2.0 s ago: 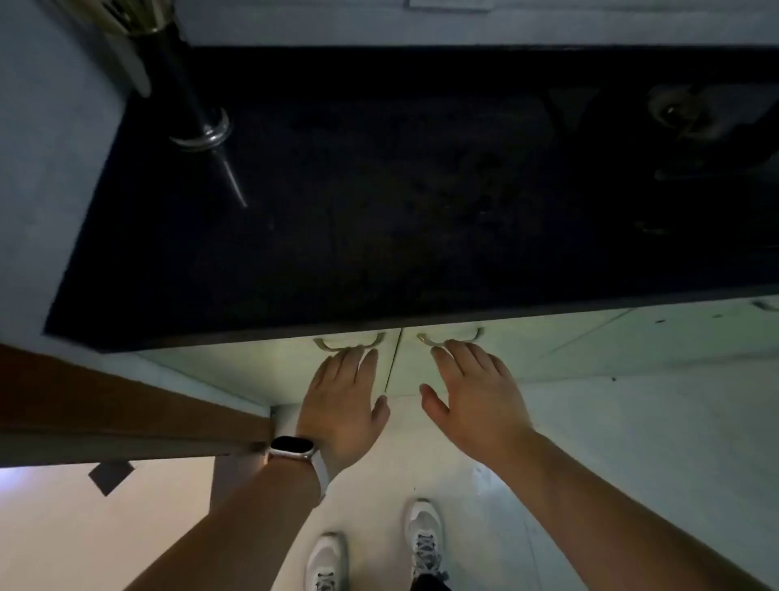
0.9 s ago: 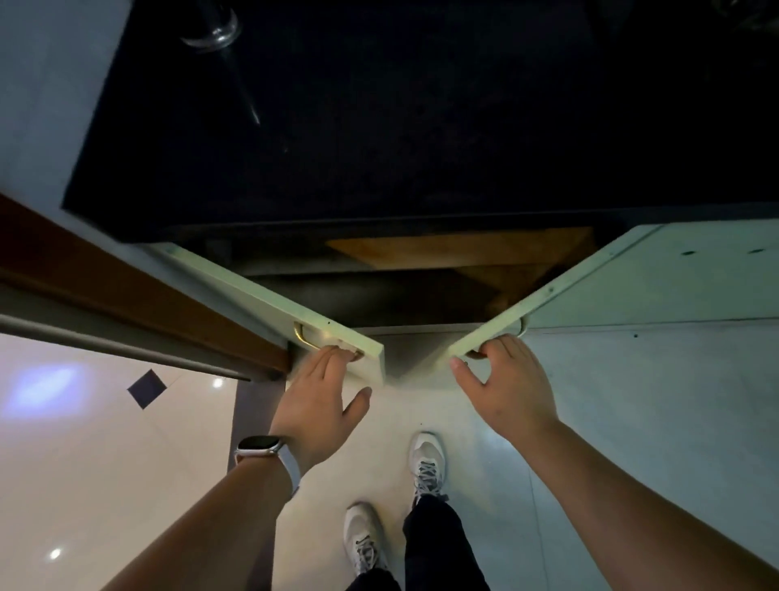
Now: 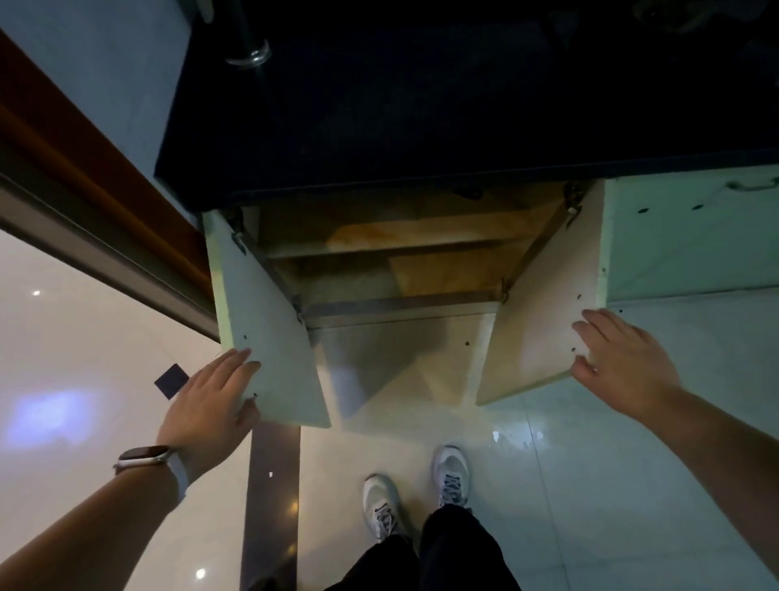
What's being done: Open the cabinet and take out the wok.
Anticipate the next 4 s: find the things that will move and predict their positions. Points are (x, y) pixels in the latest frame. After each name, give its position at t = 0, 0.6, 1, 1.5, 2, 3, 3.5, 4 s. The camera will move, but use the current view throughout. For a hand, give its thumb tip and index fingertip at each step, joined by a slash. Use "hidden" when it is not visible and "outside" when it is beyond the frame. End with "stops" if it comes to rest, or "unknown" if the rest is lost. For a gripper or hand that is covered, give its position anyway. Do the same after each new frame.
pale green cabinet door: (265, 329) (241, 310) stops
pale green cabinet door: (550, 305) (545, 275) stops
black wok with long handle: hidden hidden hidden hidden (390, 190) (389, 189) (393, 216) (401, 228)
left hand: (243, 416)/(250, 371) (239, 398)/(242, 361) (310, 337)/(307, 300) (368, 261)/(360, 236) (379, 235)/(372, 210) (366, 211)/(362, 206) (373, 252)/(370, 250) (358, 248)/(333, 223)
right hand: (585, 361)/(584, 333) (514, 335)/(520, 310) (429, 293)/(435, 266) (406, 251)/(412, 232) (443, 216)/(453, 192) (439, 213)/(447, 210) (425, 264)/(423, 260) (422, 286)/(419, 280)

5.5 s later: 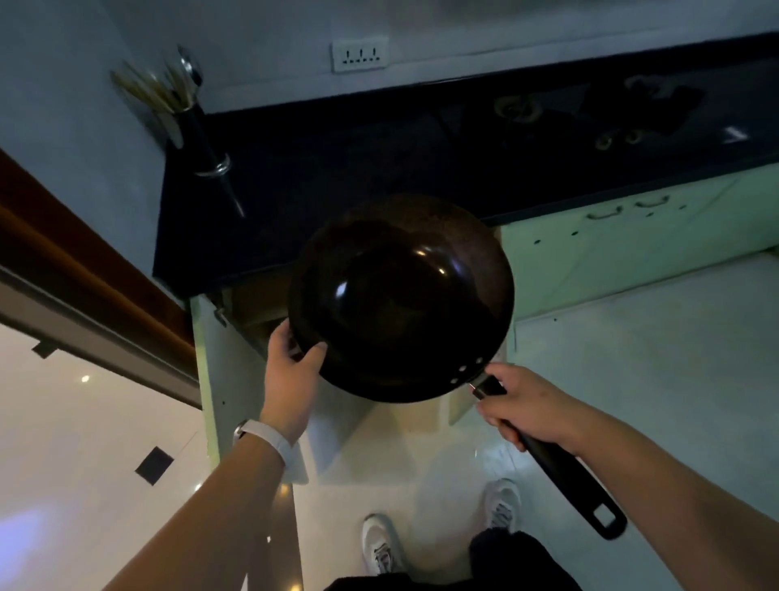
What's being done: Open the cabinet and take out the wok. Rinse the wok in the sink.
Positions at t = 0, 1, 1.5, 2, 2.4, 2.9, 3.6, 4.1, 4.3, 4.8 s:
black wok with long handle: (402, 299) outside outside outside outside outside outside outside outside outside
left hand: (318, 342)/(297, 315) (753, 107)/(745, 48) outside outside outside outside outside outside outside outside
right hand: (483, 413)/(478, 402) outside outside outside outside outside outside outside outside outside

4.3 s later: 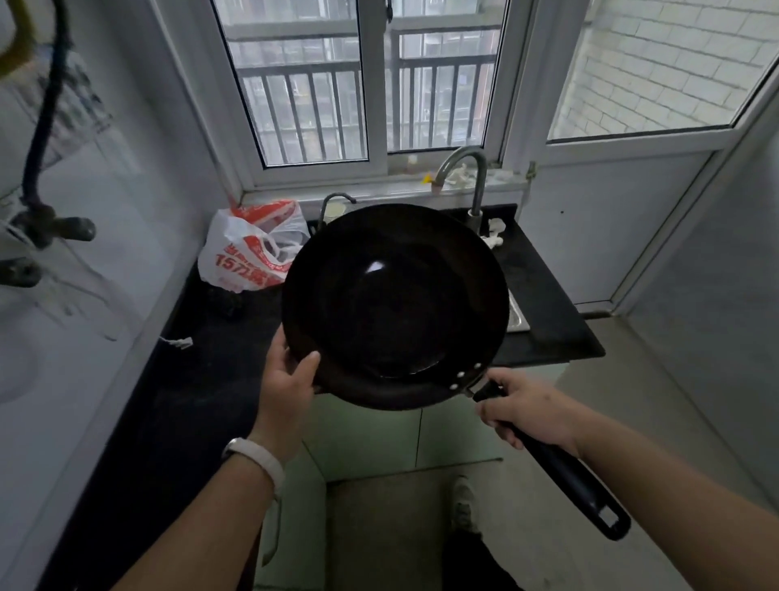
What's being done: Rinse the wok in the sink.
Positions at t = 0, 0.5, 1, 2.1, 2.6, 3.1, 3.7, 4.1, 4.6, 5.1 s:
black wok with long handle: (396, 306) (407, 252) (403, 254) (405, 255) (409, 258) (403, 262) (394, 256) (403, 253) (403, 253) (393, 258)
left hand: (317, 352)/(305, 313) (360, 290)/(334, 266) (355, 275)/(339, 264) (466, 233)/(459, 236) (454, 246)/(450, 245) (386, 270)/(379, 269) (345, 275)/(328, 261) (353, 279)/(339, 265) (353, 276)/(349, 261) (343, 270)/(332, 260)
right hand: (480, 414)/(473, 405) (472, 312)/(467, 310) (461, 298)/(454, 296) (462, 300)/(455, 302) (467, 299)/(460, 300) (459, 297)/(453, 294) (452, 291)/(445, 287) stops

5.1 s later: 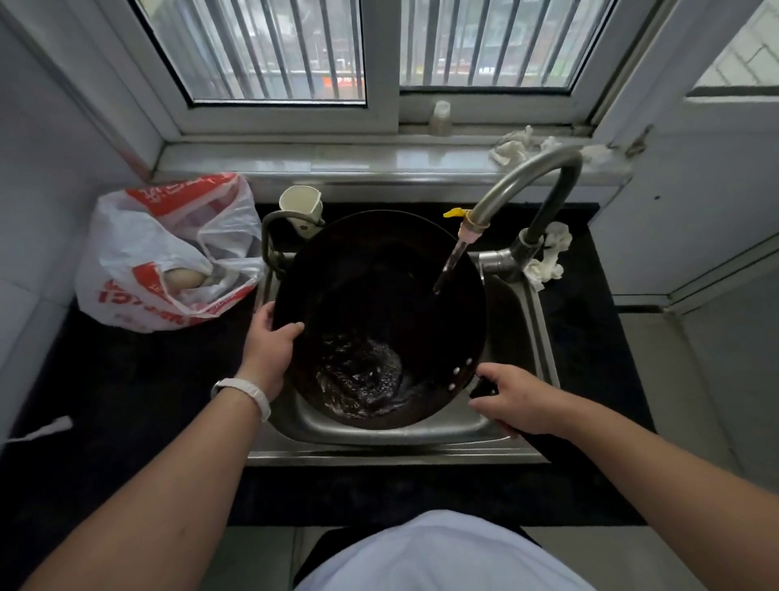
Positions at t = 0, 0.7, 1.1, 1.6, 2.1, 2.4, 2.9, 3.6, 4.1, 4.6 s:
black wok with long handle: (381, 319) (365, 315) (362, 326) (381, 358) (393, 353) (400, 339) (384, 320) (364, 312) (371, 345) (388, 369)
left hand: (301, 324)/(287, 301) (284, 331)/(262, 310) (282, 328)/(263, 305) (296, 340)/(287, 324) (306, 364)/(309, 343) (319, 370)/(303, 353) (311, 368)/(294, 350) (277, 326)/(267, 299) (291, 334)/(278, 311) (327, 326)/(308, 311)
right hand: (471, 404)/(459, 388) (459, 383)/(445, 357) (458, 389)/(444, 370) (480, 409)/(484, 401) (490, 393)/(481, 376) (496, 379)/(492, 359) (491, 367)/(485, 344) (450, 379)/(453, 365) (465, 414)/(477, 415) (474, 433)/(485, 437)

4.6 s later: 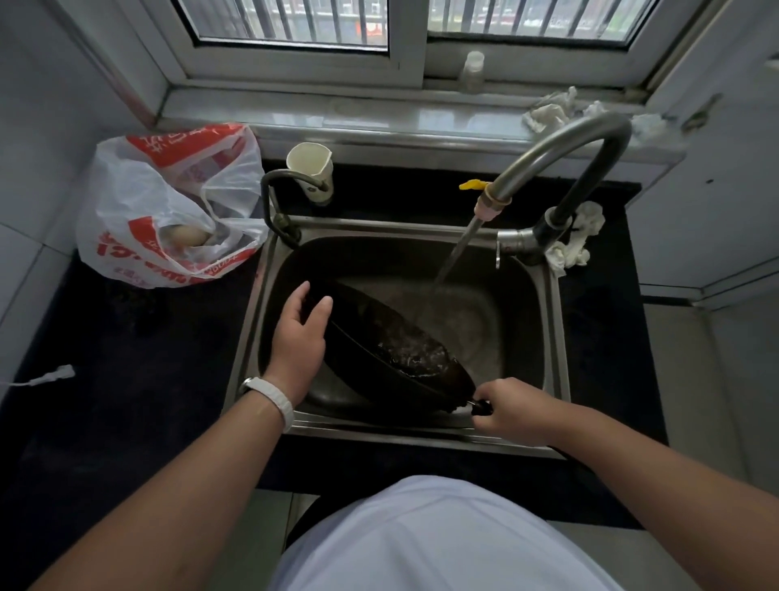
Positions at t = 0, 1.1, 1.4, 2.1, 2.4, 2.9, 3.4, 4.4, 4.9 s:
black wok with long handle: (387, 347) (418, 312) (406, 315) (381, 325) (395, 344) (428, 341) (446, 308) (431, 316) (423, 346)
left hand: (326, 298)/(309, 280) (412, 326)/(386, 278) (405, 320)/(384, 276) (401, 314)/(384, 268) (407, 328)/(396, 288) (429, 326)/(419, 290) (433, 313)/(421, 276) (424, 317)/(408, 280) (410, 342)/(393, 302)
right hand: (471, 420)/(482, 426) (464, 383)/(480, 386) (455, 378)/(463, 381) (428, 359)/(432, 381) (426, 374)/(437, 398) (454, 366)/(459, 385) (468, 330)/(469, 348) (458, 340)/(457, 352) (443, 384)/(449, 393)

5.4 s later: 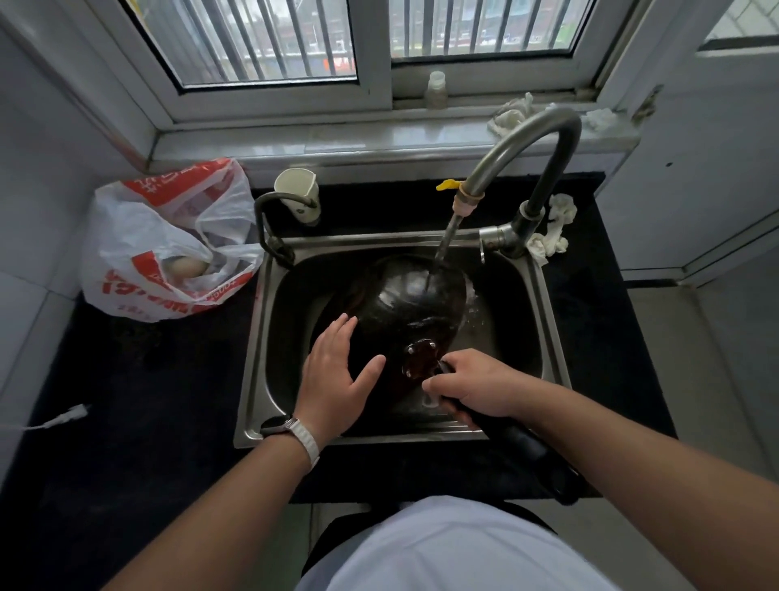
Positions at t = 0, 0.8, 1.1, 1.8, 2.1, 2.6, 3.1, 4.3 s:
black wok with long handle: (392, 335) (429, 353) (453, 349) (464, 304) (470, 297) (462, 326) (432, 337) (401, 343)
left hand: (379, 354)/(353, 316) (412, 358)/(392, 318) (427, 346)/(407, 310) (428, 301)/(407, 269) (434, 293)/(411, 264) (430, 316)/(406, 284) (395, 332)/(373, 304) (370, 341)/(350, 312)
right hand: (422, 385)/(433, 394) (460, 412)/(472, 423) (482, 397)/(482, 406) (493, 335)/(490, 348) (502, 328)/(495, 341) (488, 360)/(484, 373) (455, 383)/(458, 393) (432, 384)/(440, 393)

